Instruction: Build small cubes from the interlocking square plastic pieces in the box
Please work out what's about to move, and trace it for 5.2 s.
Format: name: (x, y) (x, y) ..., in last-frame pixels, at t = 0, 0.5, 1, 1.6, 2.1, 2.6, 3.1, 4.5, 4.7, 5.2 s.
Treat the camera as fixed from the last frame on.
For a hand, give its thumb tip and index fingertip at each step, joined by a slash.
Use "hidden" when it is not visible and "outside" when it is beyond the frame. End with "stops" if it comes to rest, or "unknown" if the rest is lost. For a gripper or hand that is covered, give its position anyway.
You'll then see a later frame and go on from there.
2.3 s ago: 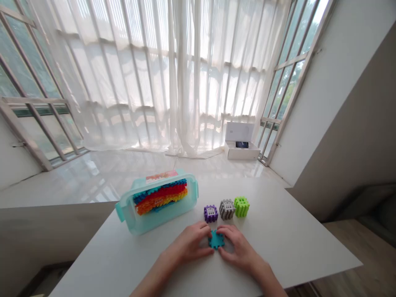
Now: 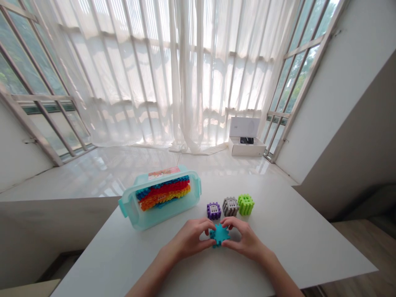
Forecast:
left hand: (214, 243)/(216, 234) (211, 244)/(214, 239) (212, 244)/(213, 239) (208, 245)/(212, 239) (209, 246)/(213, 237) (183, 200)/(184, 197) (171, 194)/(167, 185) (210, 227)/(211, 231) (210, 227)/(212, 232) (216, 243)/(215, 232)
right hand: (223, 244)/(223, 229) (223, 248)/(220, 236) (223, 247)/(219, 236) (224, 248)/(218, 235) (224, 250)/(219, 231) (226, 234)/(224, 231) (225, 233)/(224, 236) (224, 239)/(220, 221) (224, 241)/(218, 227) (223, 243)/(222, 230)

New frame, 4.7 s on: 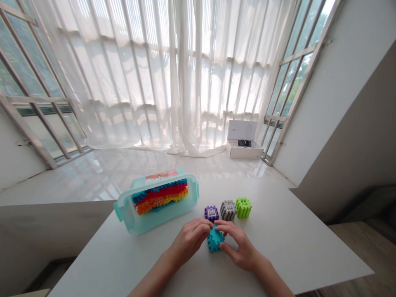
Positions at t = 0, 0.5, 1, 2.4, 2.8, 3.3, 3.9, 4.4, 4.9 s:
teal square interlocking piece: (216, 236) (216, 237) (216, 240) (216, 243) stops
left hand: (208, 232)/(210, 236) (214, 248)/(213, 236) (212, 258)/(211, 237) (212, 255)/(215, 240) (210, 255)/(216, 239) (210, 255)/(215, 239) (211, 256)/(215, 241) (181, 197)/(180, 192) (174, 198)/(178, 193)
right hand: (222, 246)/(216, 232) (221, 247)/(220, 234) (222, 252)/(219, 237) (221, 254)/(218, 240) (219, 254)/(216, 239) (221, 254)/(217, 239) (222, 254)/(217, 237) (224, 242)/(221, 231) (225, 238)/(222, 234)

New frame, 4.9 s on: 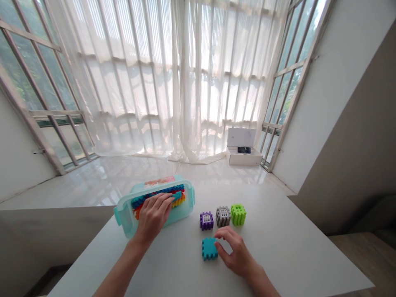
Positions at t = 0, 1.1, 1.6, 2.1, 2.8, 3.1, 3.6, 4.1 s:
teal square interlocking piece: (176, 196) (215, 240) (214, 241) (215, 242) (217, 240) (215, 242) (211, 239) (211, 246)
left hand: (170, 203)/(175, 199) (210, 247)/(212, 250) (211, 249)/(216, 238) (210, 251)/(216, 239) (210, 266)/(212, 232) (208, 260)/(212, 234) (209, 236)/(209, 229) (208, 263)/(208, 242)
right hand: (219, 244)/(215, 240) (215, 249)/(212, 237) (218, 251)/(213, 235) (219, 253)/(213, 234) (221, 253)/(216, 232) (219, 254)/(215, 233) (212, 254)/(216, 235) (212, 258)/(211, 240)

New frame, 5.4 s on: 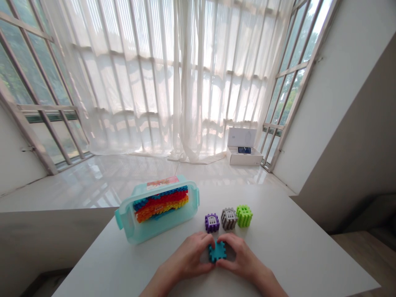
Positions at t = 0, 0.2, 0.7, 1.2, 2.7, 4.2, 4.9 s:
left hand: (211, 267)/(214, 253) (210, 268)/(214, 253) (209, 268)/(213, 253) (209, 266)/(214, 253) (211, 268)/(214, 254) (197, 229)/(195, 229) (157, 204)/(152, 196)
right hand: (219, 264)/(217, 244) (221, 266)/(217, 244) (222, 266)/(217, 245) (222, 265)/(217, 244) (224, 264)/(218, 246) (228, 260)/(228, 232) (212, 229)/(210, 230)

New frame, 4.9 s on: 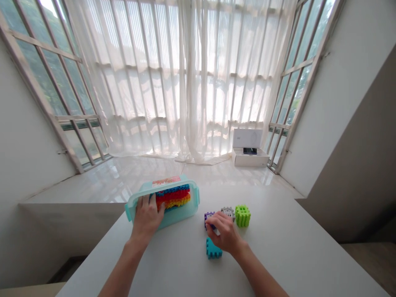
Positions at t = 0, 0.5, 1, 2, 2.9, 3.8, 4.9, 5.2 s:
teal square interlocking piece: hidden (198, 212) (204, 223) (206, 224) (207, 225) (207, 225) (207, 225) (206, 220)
left hand: (161, 201)/(157, 193) (193, 216)/(196, 214) (200, 224)/(199, 228) (204, 231)/(207, 223) (205, 231)/(207, 223) (204, 231)/(207, 224) (204, 232)/(208, 223) (203, 228)/(204, 217)
right hand: (209, 226)/(207, 227) (210, 223)/(206, 216) (203, 231)/(201, 219) (208, 226)/(202, 220) (208, 226)/(202, 219) (208, 226)/(202, 220) (208, 226)/(202, 221) (209, 230)/(204, 213)

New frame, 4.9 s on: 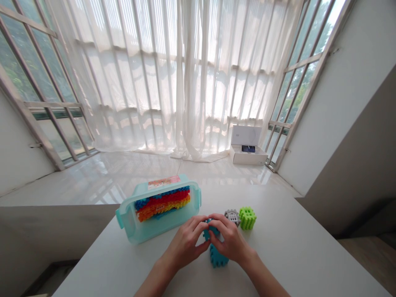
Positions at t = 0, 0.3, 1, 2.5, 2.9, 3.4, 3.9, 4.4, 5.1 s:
teal square interlocking piece: (211, 231) (209, 225) (213, 225) (220, 253) stops
left hand: (208, 237)/(212, 228) (207, 234)/(208, 222) (212, 235)/(208, 218) (212, 262)/(215, 255) stops
right hand: (212, 232)/(206, 226) (213, 235)/(208, 218) (214, 238)/(217, 224) (223, 267)/(222, 248) (225, 266)/(223, 249) (224, 267)/(222, 248) (226, 266)/(222, 242) stops

